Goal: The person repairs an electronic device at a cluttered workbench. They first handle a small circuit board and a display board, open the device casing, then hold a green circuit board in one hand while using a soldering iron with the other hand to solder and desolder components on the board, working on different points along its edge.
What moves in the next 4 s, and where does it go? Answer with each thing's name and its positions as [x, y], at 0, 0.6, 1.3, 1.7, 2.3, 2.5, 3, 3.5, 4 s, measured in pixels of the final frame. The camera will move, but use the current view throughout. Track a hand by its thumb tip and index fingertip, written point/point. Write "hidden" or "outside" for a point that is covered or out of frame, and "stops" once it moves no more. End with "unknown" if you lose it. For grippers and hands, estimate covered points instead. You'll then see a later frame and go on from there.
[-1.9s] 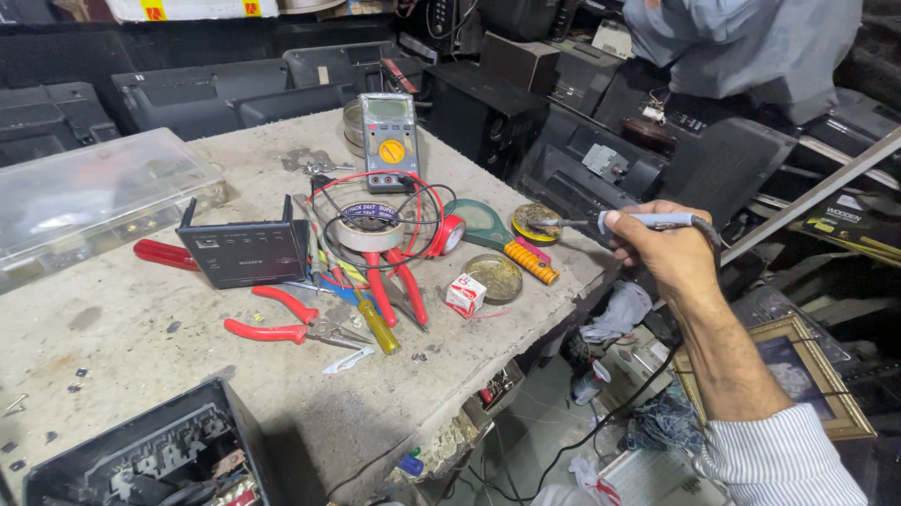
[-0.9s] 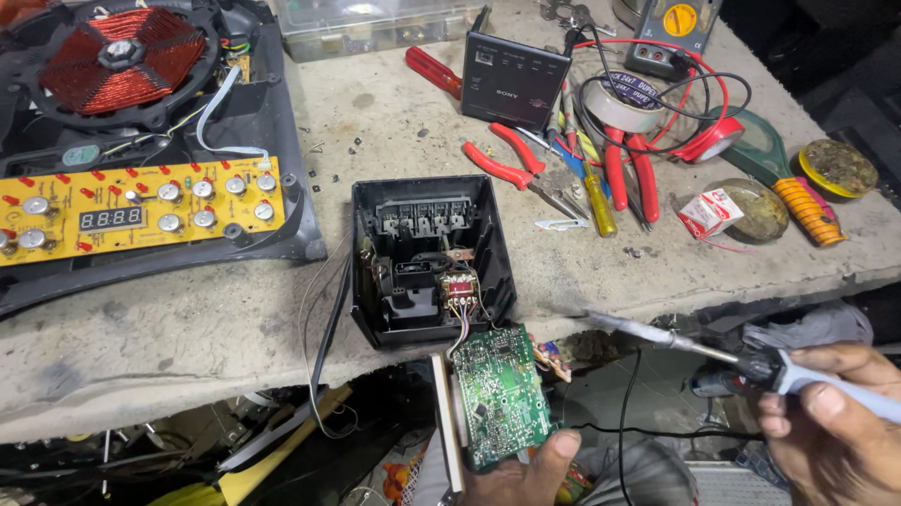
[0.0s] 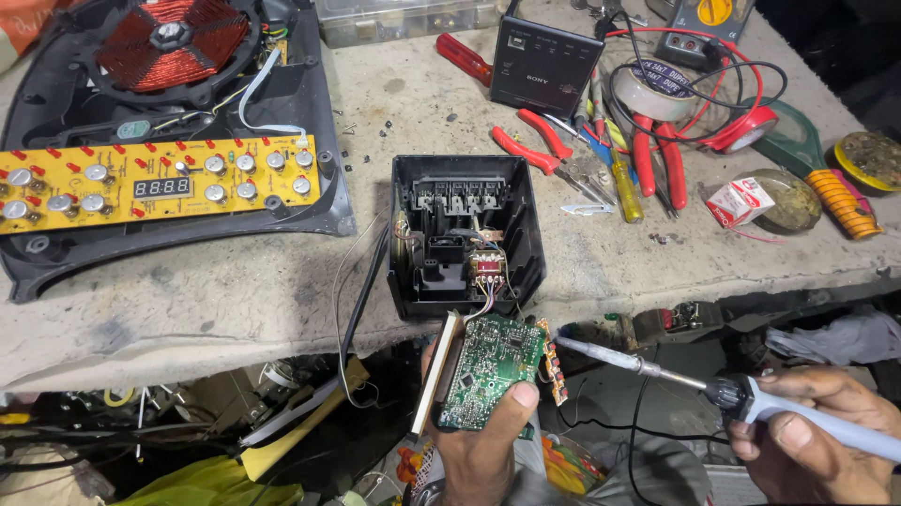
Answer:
soldering iron with pale blue handle: [738, 398] [707, 402] [689, 389] [691, 383] [685, 401] [691, 386] stops
green circuit board with digit display: [487, 372] [457, 367] [482, 365] [490, 364] [503, 356] stops
left hand: [526, 391]/[473, 325] [487, 385]/[463, 327] [518, 375]/[454, 320] [521, 371]/[461, 318] [530, 364]/[471, 309] [534, 364]/[482, 308] [540, 368]/[525, 321] [540, 366]/[524, 321] [536, 368]/[536, 336]
right hand: [792, 420]/[776, 396] [759, 434]/[746, 403] [731, 410]/[726, 386] [734, 402]/[726, 388] [716, 425]/[720, 405] [738, 415]/[730, 390] [740, 409]/[724, 386] [735, 411]/[728, 390] [745, 409]/[719, 384]

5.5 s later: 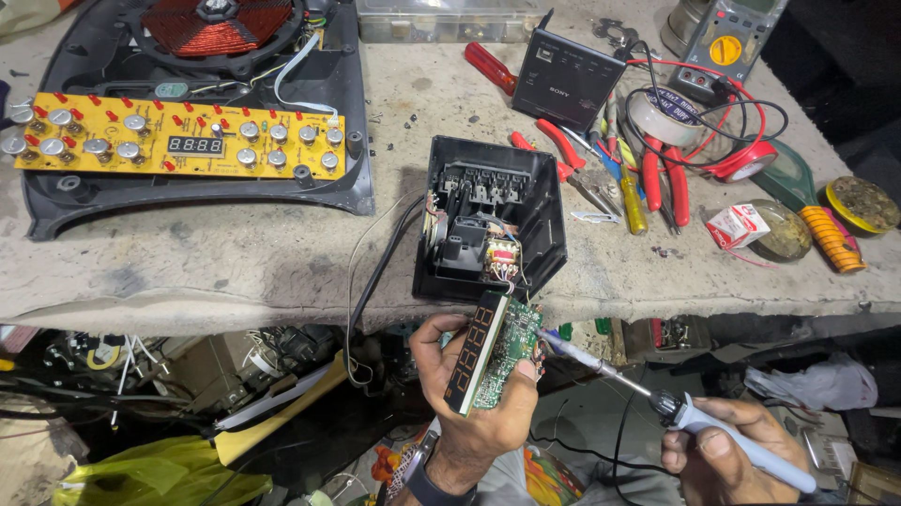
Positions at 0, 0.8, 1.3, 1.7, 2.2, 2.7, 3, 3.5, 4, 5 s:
soldering iron with pale blue handle: [674, 408] [682, 407] [680, 415] [674, 416] [673, 419] [670, 417] [674, 416] [667, 415] [667, 414] [799, 414]
left hand: [523, 371]/[527, 341] [524, 373]/[528, 340] [522, 371]/[523, 341] [530, 375]/[531, 336] [524, 369]/[486, 316] [523, 372]/[507, 323] [522, 377]/[525, 337] [518, 371]/[521, 333] [520, 372]/[525, 335] [546, 398]/[482, 314]
right hand: [717, 435]/[704, 414] [726, 434]/[713, 416] [720, 439]/[715, 428] [711, 441]/[702, 422] [714, 447]/[702, 426] [714, 450]/[700, 426] [720, 447]/[701, 425] [715, 442]/[696, 421] [714, 441]/[696, 420] [850, 443]/[802, 411]

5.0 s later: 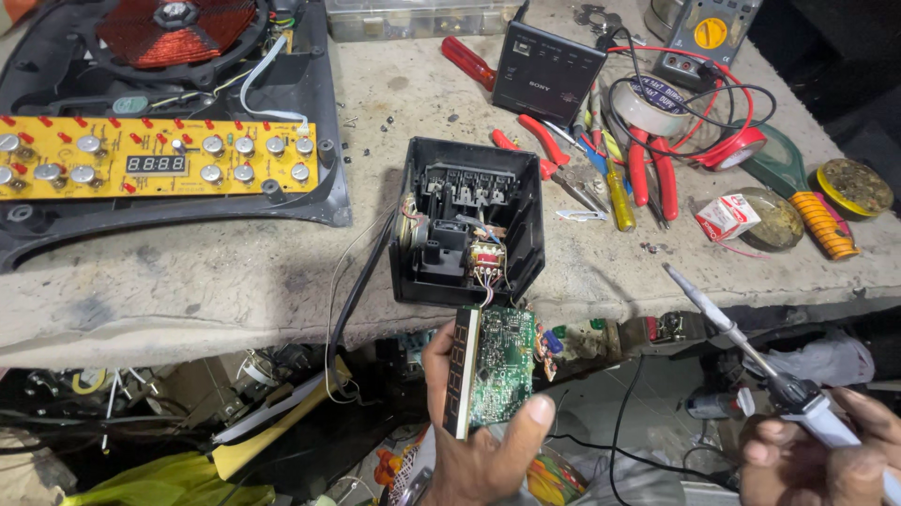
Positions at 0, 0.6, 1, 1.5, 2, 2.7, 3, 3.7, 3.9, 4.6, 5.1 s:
soldering iron with pale blue handle: [797, 398] [677, 295] [694, 208] [681, 223] [625, 262] [590, 348] [672, 369] [736, 406] [730, 402] [732, 409] [726, 413]
green circuit board with digit display: [496, 368] [538, 311] [565, 277] [546, 277] [502, 310] [460, 359] [467, 367] [496, 380] [499, 380] [508, 375] [498, 378]
left hand: [540, 400]/[473, 316] [492, 431]/[476, 310] [520, 330]/[508, 313] [528, 323]/[526, 305] [491, 342]/[491, 326] [499, 397]/[487, 338] [491, 366]/[500, 334] [532, 387]/[539, 350] [529, 385]/[542, 350] [544, 386]/[548, 346] [533, 381]/[542, 349]
right hand: [848, 425]/[800, 394] [590, 385]/[698, 316] [641, 306]/[725, 217] [605, 333]/[706, 237] [537, 383]/[647, 287] [503, 421]/[601, 376] [575, 432]/[685, 402] [792, 428]/[785, 416] [783, 421]/[768, 405] [777, 446]/[781, 415] [772, 447]/[775, 420]

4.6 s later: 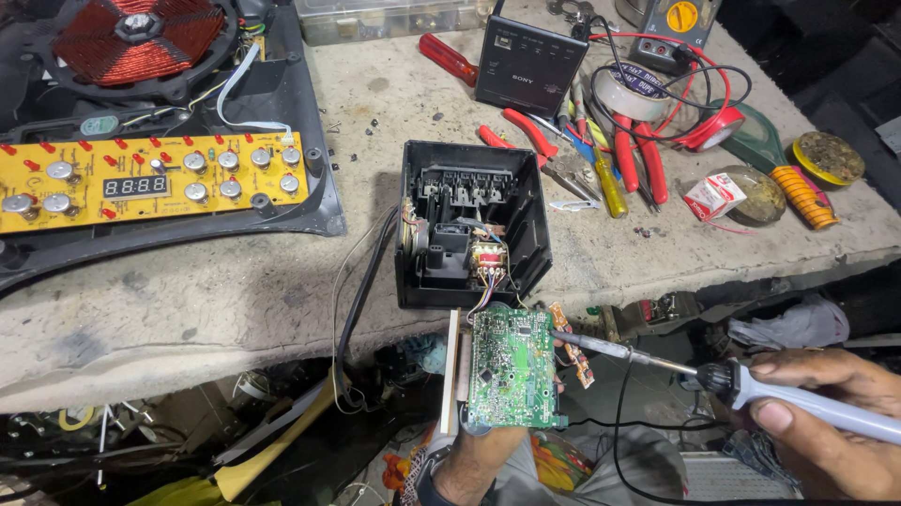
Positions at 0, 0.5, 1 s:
left hand: [544, 376]/[545, 336] [534, 372]/[539, 339] [524, 362]/[535, 334]

